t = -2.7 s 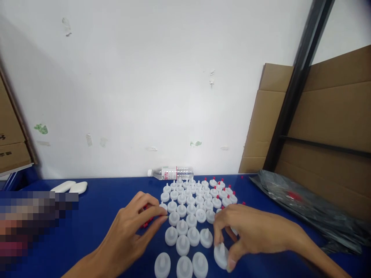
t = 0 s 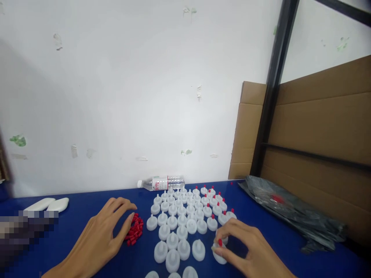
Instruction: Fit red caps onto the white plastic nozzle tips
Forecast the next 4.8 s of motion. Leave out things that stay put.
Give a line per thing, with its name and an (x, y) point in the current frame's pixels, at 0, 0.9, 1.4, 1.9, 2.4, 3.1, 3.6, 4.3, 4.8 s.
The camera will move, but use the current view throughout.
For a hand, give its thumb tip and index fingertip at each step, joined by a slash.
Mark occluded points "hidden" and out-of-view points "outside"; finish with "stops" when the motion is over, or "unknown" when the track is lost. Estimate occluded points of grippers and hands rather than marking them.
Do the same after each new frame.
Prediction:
white plastic nozzle tip: (220, 253) hidden hidden hidden hidden (227, 242) stops
white plastic nozzle tip: (212, 224) (200, 227) (192, 224) (185, 229) (181, 235) (171, 260) (172, 264) (177, 249) (212, 216)
small red cap: (220, 242) hidden hidden hidden (228, 233) stops
small red cap: hidden hidden hidden hidden (135, 242) (148, 254) (160, 264) (171, 253) (204, 216)
left hand: (133, 215)/(136, 211) (130, 242)/(131, 244) (134, 237)/(137, 246) (129, 243)/(130, 247) (131, 245)/(136, 247) (153, 272)/(170, 265) (154, 266)/(164, 266) (144, 253)/(148, 263) (115, 228)/(110, 244)
right hand: (214, 244)/(218, 246) (207, 238)/(197, 227) (189, 227)/(185, 230) (186, 236)/(180, 229) (182, 244)/(182, 239) outside/(179, 276) outside/(178, 277) (186, 248)/(172, 242) (201, 218)/(207, 220)

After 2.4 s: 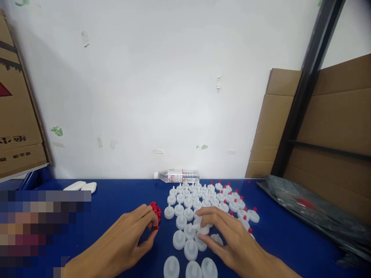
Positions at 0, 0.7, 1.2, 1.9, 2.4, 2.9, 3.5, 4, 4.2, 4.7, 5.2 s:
white plastic nozzle tip: (202, 226) (194, 248) (194, 252) (199, 239) (232, 211) (235, 233) stops
white plastic nozzle tip: hidden (216, 211) (216, 211) (216, 211) (216, 211) (216, 211) (211, 221) (203, 235) (195, 247) (192, 247) (192, 246)
small red cap: (157, 227) (170, 239) (182, 250) (195, 242) (223, 211) hidden hidden hidden (237, 225) stops
small red cap: hidden (136, 224) (136, 224) (136, 224) (136, 224) (146, 225) (157, 226) (168, 227) (173, 233) (181, 245) (181, 246)
left hand: (152, 228)/(156, 231) (176, 256)/(194, 253) (176, 251)/(185, 252) (167, 238)/(170, 247) (137, 212)/(132, 225) (139, 220)/(135, 223) (144, 212)/(137, 218) (169, 228)/(174, 225) (176, 250)/(187, 248) (180, 247)/(182, 246) (180, 249)/(181, 257)
right hand: (202, 235)/(202, 230) (195, 269)/(202, 265) (195, 276)/(200, 265) (208, 239)/(194, 231) (220, 213)/(226, 215) (230, 219)/(232, 223) unknown

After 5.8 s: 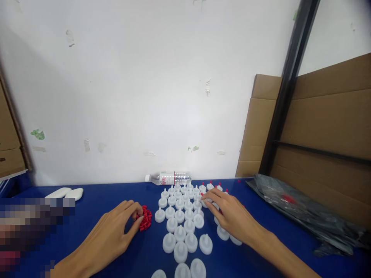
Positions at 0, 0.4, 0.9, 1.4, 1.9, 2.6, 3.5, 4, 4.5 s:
white plastic nozzle tip: (209, 202) (208, 202) (209, 207) (206, 213) stops
white plastic nozzle tip: hidden hidden hidden (204, 201) (203, 194) (174, 238) (175, 245) (172, 253) (173, 239)
small red cap: (202, 196) (203, 198) (207, 202) hidden hidden (207, 207) stops
small red cap: hidden hidden hidden (132, 228) hidden hidden hidden (170, 249) (167, 239)
left hand: (140, 214)/(140, 220) (130, 216)/(127, 227) (134, 221)/(131, 230) (136, 228)/(133, 237) (137, 220)/(136, 226) (160, 240)/(172, 239) (162, 252)/(174, 248) (162, 252)/(168, 255) (158, 244)/(163, 250)
right hand: (208, 201)/(202, 202) (209, 205)/(202, 190) (208, 204)/(207, 206) (204, 204)/(200, 199) (208, 198)/(203, 190) (185, 254)/(176, 242) (186, 256)/(178, 249) unknown

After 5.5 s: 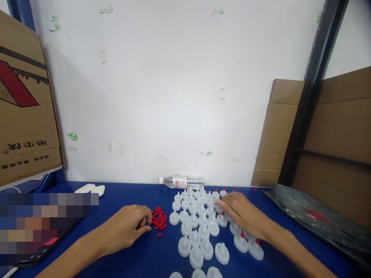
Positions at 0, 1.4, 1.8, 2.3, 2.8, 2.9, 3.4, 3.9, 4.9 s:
white plastic nozzle tip: hidden (193, 242) (190, 246) (187, 242) (218, 190) (217, 193) (218, 197) stops
white plastic nozzle tip: (222, 253) (222, 253) (222, 253) (222, 253) (222, 253) (222, 253) (222, 253) (221, 252) (202, 238)
small red cap: hidden (180, 240) (182, 246) (178, 239) (219, 183) (219, 187) (218, 193) stops
left hand: (150, 226)/(148, 229) (179, 243)/(186, 241) (181, 246)/(186, 248) (175, 240)/(182, 242) (159, 211)/(164, 216) (159, 210)/(162, 217) (162, 218)/(166, 224) (160, 230)/(162, 236) (174, 231)/(183, 231)
right hand: (220, 203)/(222, 214) (198, 253)/(190, 244) (198, 256)/(193, 258) (192, 251)/(186, 257) (220, 193)/(212, 186) (220, 193)/(214, 188) (220, 195)/(216, 199) (223, 270)/(219, 249) (204, 252)/(194, 228)

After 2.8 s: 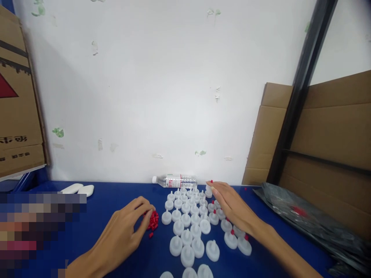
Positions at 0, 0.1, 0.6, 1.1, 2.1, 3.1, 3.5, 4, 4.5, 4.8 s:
white plastic nozzle tip: (210, 189) (209, 192) (210, 196) (210, 199) (210, 199) (210, 199) (210, 199) hidden hidden hidden
white plastic nozzle tip: (213, 250) (213, 250) (213, 250) (212, 249) (193, 237) (194, 235) (193, 238) (212, 219) (212, 247) (213, 248)
small red cap: (211, 182) (212, 186) (210, 192) (210, 194) (210, 194) hidden hidden hidden hidden hidden
small red cap: hidden hidden hidden hidden hidden (184, 232) (184, 233) (204, 220) (213, 238) (213, 240)
left hand: (151, 211)/(155, 216) (151, 210)/(154, 217) (153, 218)/(157, 225) (151, 231)/(153, 237) (165, 231)/(174, 231) (178, 232)/(187, 240) (178, 232)/(179, 253) (158, 212)/(160, 220) (154, 225)/(155, 228) (155, 226)/(156, 227)
right hand: (212, 191)/(204, 185) (212, 192)/(206, 188) (212, 194)/(209, 198) (213, 267)/(209, 247) (195, 250)/(186, 227) (193, 251)/(187, 223) (192, 250)/(187, 228) (207, 217)/(205, 217) (214, 248)/(214, 246) (211, 220)/(205, 219)

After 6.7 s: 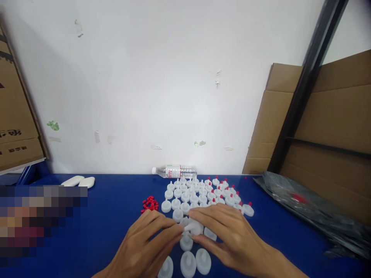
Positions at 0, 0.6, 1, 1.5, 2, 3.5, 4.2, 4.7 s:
white plastic nozzle tip: (194, 228) (190, 239) (189, 243) (217, 201) (216, 221) hidden hidden hidden
white plastic nozzle tip: hidden (204, 208) (204, 208) (204, 208) (204, 208) (192, 230) (189, 236) (191, 225)
small red cap: (169, 223) (179, 234) (179, 239) (207, 199) hidden hidden hidden hidden
small red cap: hidden hidden hidden hidden hidden (179, 223) (181, 232) (182, 224)
left hand: (173, 236)/(184, 231) (176, 234)/(184, 233) (173, 234)/(180, 248) (156, 204)/(159, 207) (159, 208)/(159, 213) (178, 222)/(181, 224) (175, 229)/(180, 243) (169, 223)/(173, 235)
right hand: (196, 237)/(190, 216) (192, 250)/(185, 224) (190, 252)/(183, 230) (209, 200)/(209, 199) (210, 217)/(211, 216) (192, 244)/(192, 234) (190, 246)/(196, 258) (200, 226)/(184, 232)

